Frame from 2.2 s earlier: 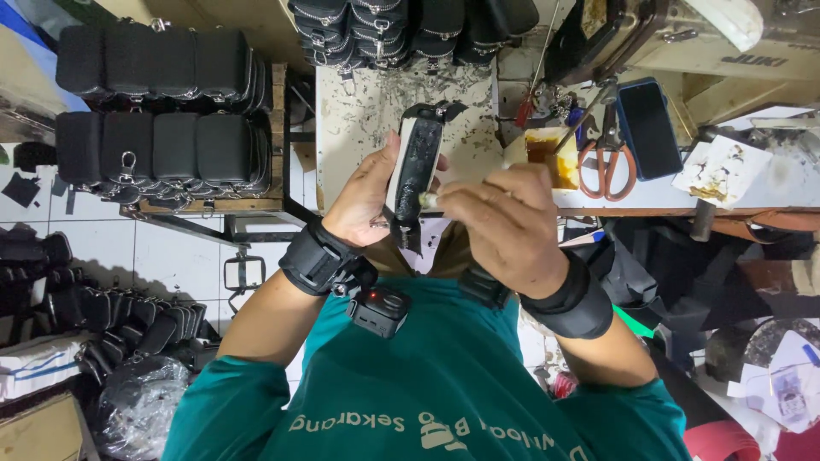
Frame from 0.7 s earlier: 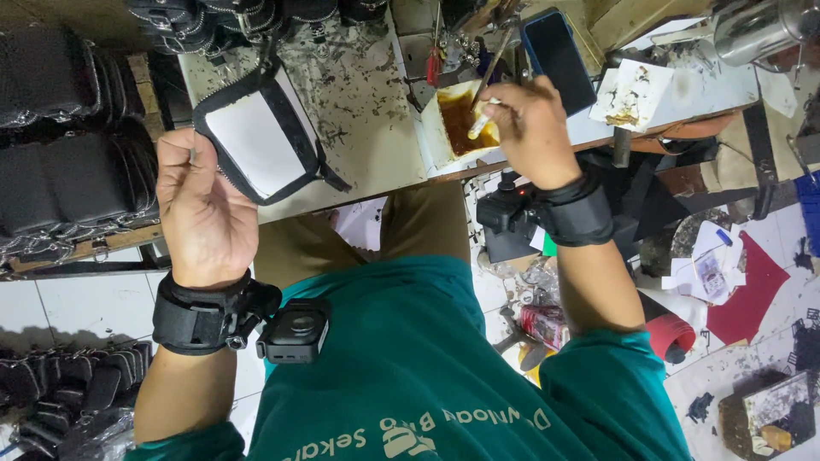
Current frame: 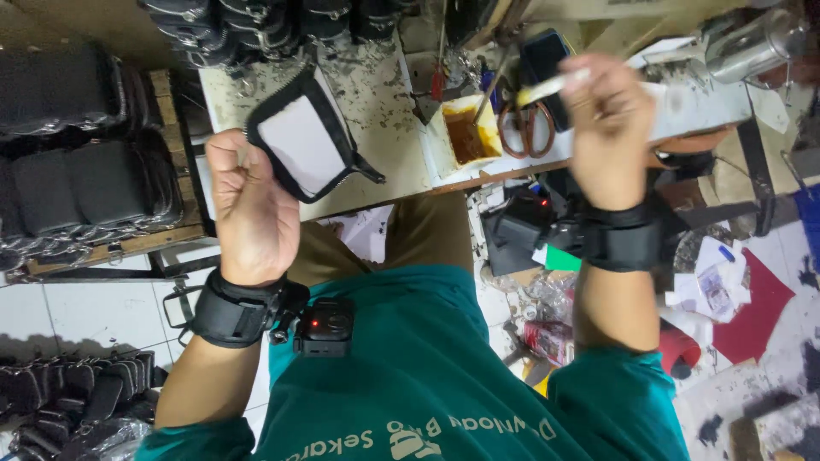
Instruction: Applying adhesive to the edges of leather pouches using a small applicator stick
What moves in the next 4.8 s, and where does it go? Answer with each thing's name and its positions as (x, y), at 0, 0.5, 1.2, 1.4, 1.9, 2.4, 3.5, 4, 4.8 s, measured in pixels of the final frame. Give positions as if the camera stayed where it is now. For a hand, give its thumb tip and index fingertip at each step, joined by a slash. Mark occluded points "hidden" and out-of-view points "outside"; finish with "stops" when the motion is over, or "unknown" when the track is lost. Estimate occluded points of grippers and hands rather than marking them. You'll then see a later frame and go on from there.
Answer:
black zip pouch with white lining: (302, 138) (333, 150) (342, 153) (343, 155) (342, 151) (340, 164) (337, 152) (340, 156) (338, 164)
small white glue applicator stick: (551, 87) (385, 113) (370, 110) (369, 110) (357, 120) (334, 147) (325, 199) (318, 188) (336, 221)
left hand: (244, 157)/(244, 154) (277, 171)/(271, 164) (302, 179)/(295, 175) (304, 181)/(297, 179) (307, 181)/(302, 174) (310, 175)/(305, 170) (291, 156)/(294, 150) (292, 156)/(295, 150) (299, 134)/(298, 141)
right hand: (568, 73)/(585, 108) (412, 111)/(397, 94) (393, 102)/(385, 86) (396, 98)/(384, 84) (375, 111)/(369, 97) (341, 145)/(340, 128) (339, 197)/(332, 195) (334, 185)/(324, 183) (356, 222)/(348, 228)

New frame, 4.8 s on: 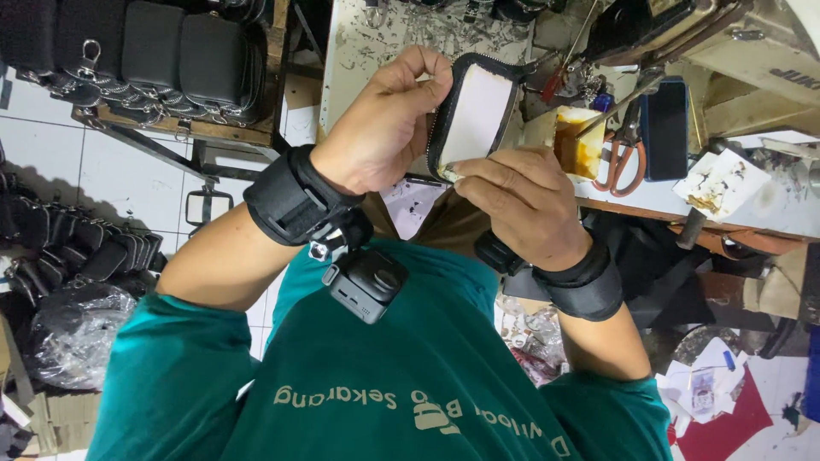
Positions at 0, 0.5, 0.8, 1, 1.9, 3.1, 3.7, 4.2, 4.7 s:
black zip pouch with white lining: (473, 118) (468, 116) (465, 113) (471, 112) (437, 63) (467, 83) (479, 92) (479, 109) (477, 113)
small white glue applicator stick: (451, 174) (462, 177) (473, 183) (455, 176) (653, 143) (589, 142) (630, 128) (520, 81) (487, 142)
left hand: (450, 71)/(445, 78) (442, 77)/(435, 69) (437, 72)/(432, 65) (446, 74)/(438, 68) (361, 19)/(391, 3) (428, 40)/(425, 45) (440, 55)/(432, 59) (451, 63)/(445, 71) (431, 52)/(434, 56)
right hand: (473, 182)/(459, 185) (480, 195)/(471, 191) (487, 199)/(480, 197) (459, 192)/(464, 193) (678, 148)/(675, 139) (599, 135)/(597, 126) (660, 126)/(651, 115) (555, 87)/(527, 69) (493, 145)/(497, 126)

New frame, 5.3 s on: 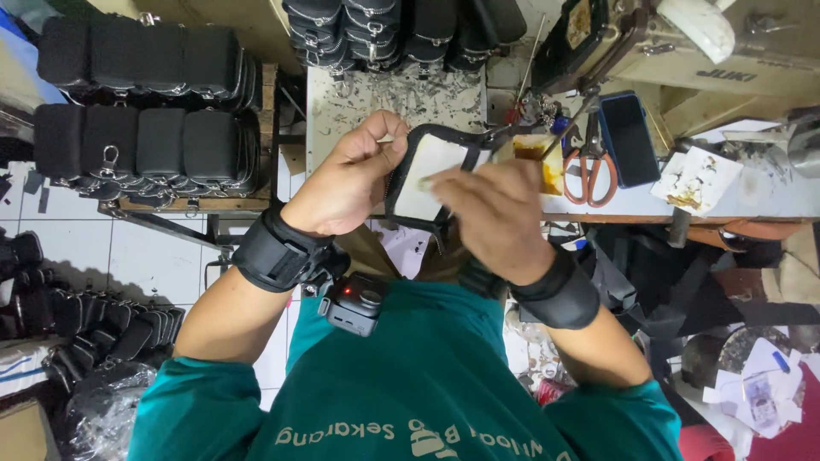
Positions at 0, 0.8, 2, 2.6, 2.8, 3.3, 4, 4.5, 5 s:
black zip pouch with white lining: (433, 177) (423, 183) (439, 134) (424, 135) (417, 139) (418, 141) (421, 133) (421, 123) (420, 121)
small white glue applicator stick: (429, 184) (507, 190) (498, 159) (561, 162) (561, 167) (534, 170) (605, 138) (426, 125) (412, 130)
left hand: (406, 137)/(409, 141) (383, 122)/(396, 123) (395, 166)/(406, 154) (369, 158)/(380, 157) (361, 154)/(374, 156) (368, 152)/(375, 157) (371, 148)/(370, 154) (375, 143)/(386, 147) (379, 148)/(390, 154)
right hand: (449, 187)/(430, 189) (527, 178)/(516, 178) (526, 165)/(523, 155) (578, 159)/(576, 155) (570, 165)/(564, 154) (541, 165)/(534, 156) (628, 125)/(623, 116) (447, 117)/(433, 108) (421, 122)/(413, 114)

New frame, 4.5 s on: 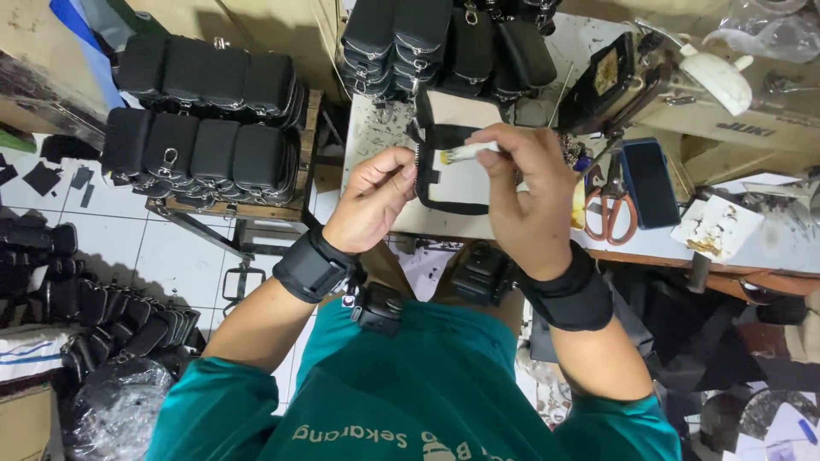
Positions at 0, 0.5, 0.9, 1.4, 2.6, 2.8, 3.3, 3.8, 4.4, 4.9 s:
black zip pouch with white lining: (459, 151) (457, 149) (455, 156) (453, 159) (407, 170) (396, 167) (383, 151) (381, 152) (388, 158) (393, 171)
small white glue applicator stick: (468, 151) (453, 155) (440, 170) (430, 189) (532, 172) (578, 178) (559, 200) (567, 198) (556, 159) (397, 164)
left hand: (414, 166)/(424, 170) (417, 170)/(426, 176) (412, 168)/(426, 169) (411, 166)/(426, 162) (366, 126)/(385, 139) (355, 124)/(377, 132) (340, 114)/(340, 135) (340, 110)/(351, 123) (349, 114)/(374, 120) (362, 116)/(386, 126)
right hand: (488, 145)/(475, 137) (462, 149)/(456, 141) (446, 165)/(440, 156) (435, 187)/(430, 178) (552, 173)/(555, 157) (600, 182)/(604, 168) (565, 197)/(563, 188) (580, 189)/(572, 184) (576, 154)/(585, 142) (414, 157)/(404, 148)

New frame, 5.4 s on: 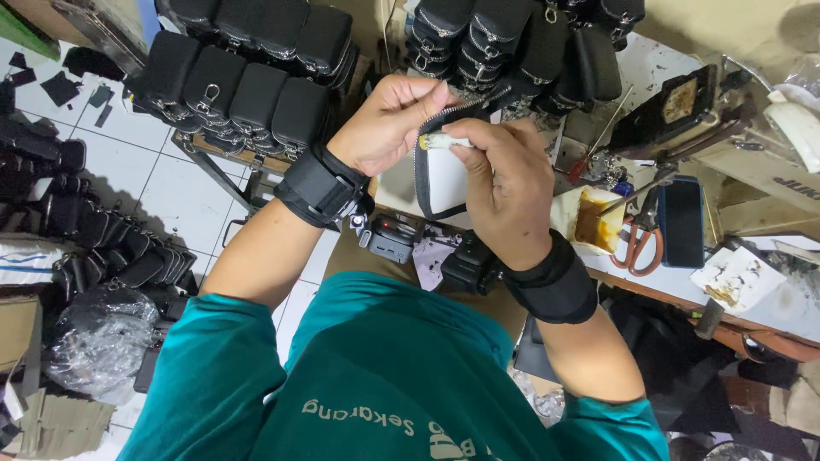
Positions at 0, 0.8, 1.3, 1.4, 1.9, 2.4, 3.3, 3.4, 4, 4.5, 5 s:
black zip pouch with white lining: (446, 160) (444, 139) (439, 132) (439, 133) (428, 130) (425, 134) (433, 153) (438, 170) (436, 180) (438, 184) (364, 178)
small white glue applicator stick: (445, 141) (423, 178) (422, 191) (421, 191) (450, 185) (445, 192) (449, 187) (451, 176) (442, 207) (447, 207) (513, 205)
left hand: (445, 95)/(464, 110) (426, 73)/(452, 92) (422, 63)/(450, 81) (422, 62)/(450, 82) (410, 59)/(435, 77) (407, 59)/(432, 85) (424, 81)/(450, 100) (442, 107)/(461, 121) (451, 117)/(468, 136) (447, 123)/(466, 143) (314, 141)/(321, 136)
right hand: (463, 144)/(449, 134) (460, 172)/(429, 176) (449, 184)/(431, 198) (445, 189)/(431, 201) (464, 195)/(459, 195) (461, 211)/(455, 201) (469, 205)/(462, 195) (477, 190)/(463, 178) (446, 228)/(449, 217) (450, 231)/(450, 219) (528, 216)/(530, 208)

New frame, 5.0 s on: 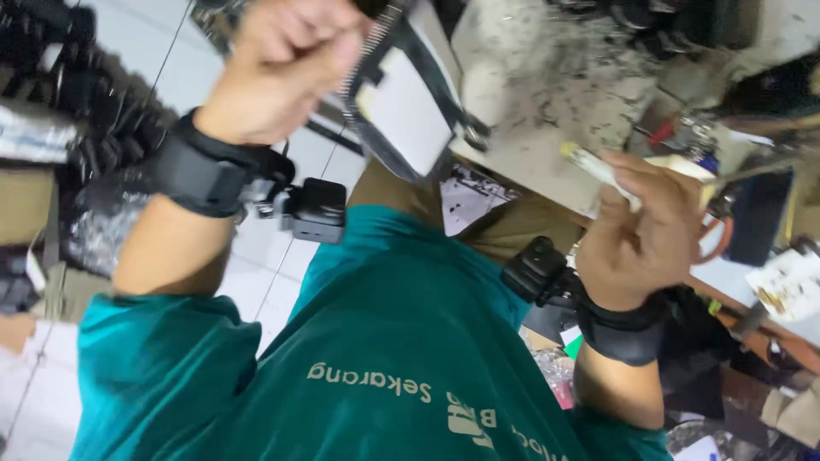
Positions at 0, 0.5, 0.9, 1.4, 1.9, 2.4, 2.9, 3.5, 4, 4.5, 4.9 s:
black zip pouch with white lining: (405, 100) (275, 154) (317, 152) stops
small white glue applicator stick: (597, 169) (524, 151) (512, 146) (606, 154) (716, 200) (738, 212) (781, 216) (804, 91) (675, 119) (621, 103) (613, 102)
black zip pouch with metal clasp: hidden hidden hidden hidden outside outside outside (629, 188) (587, 55) (555, 69) (545, 75)
left hand: (357, 42)/(368, 35) (251, 170)/(243, 169) (285, 205)/(274, 208) (301, 119)/(308, 105) (604, 40)/(626, 6) outside outside (538, 236)/(595, 159) (572, 60)/(560, 62) (534, 85)/(542, 58) (524, 86)/(535, 66)
right hand: (616, 188)/(618, 177) (541, 163)/(550, 152) (528, 156)/(535, 146) (625, 164)/(630, 154) (730, 215)/(738, 212) (742, 232)/(752, 226) (788, 246)/(792, 241) (668, 143)/(776, 105) (577, 162)/(662, 131) (549, 150)/(618, 115) (541, 147)/(611, 111)

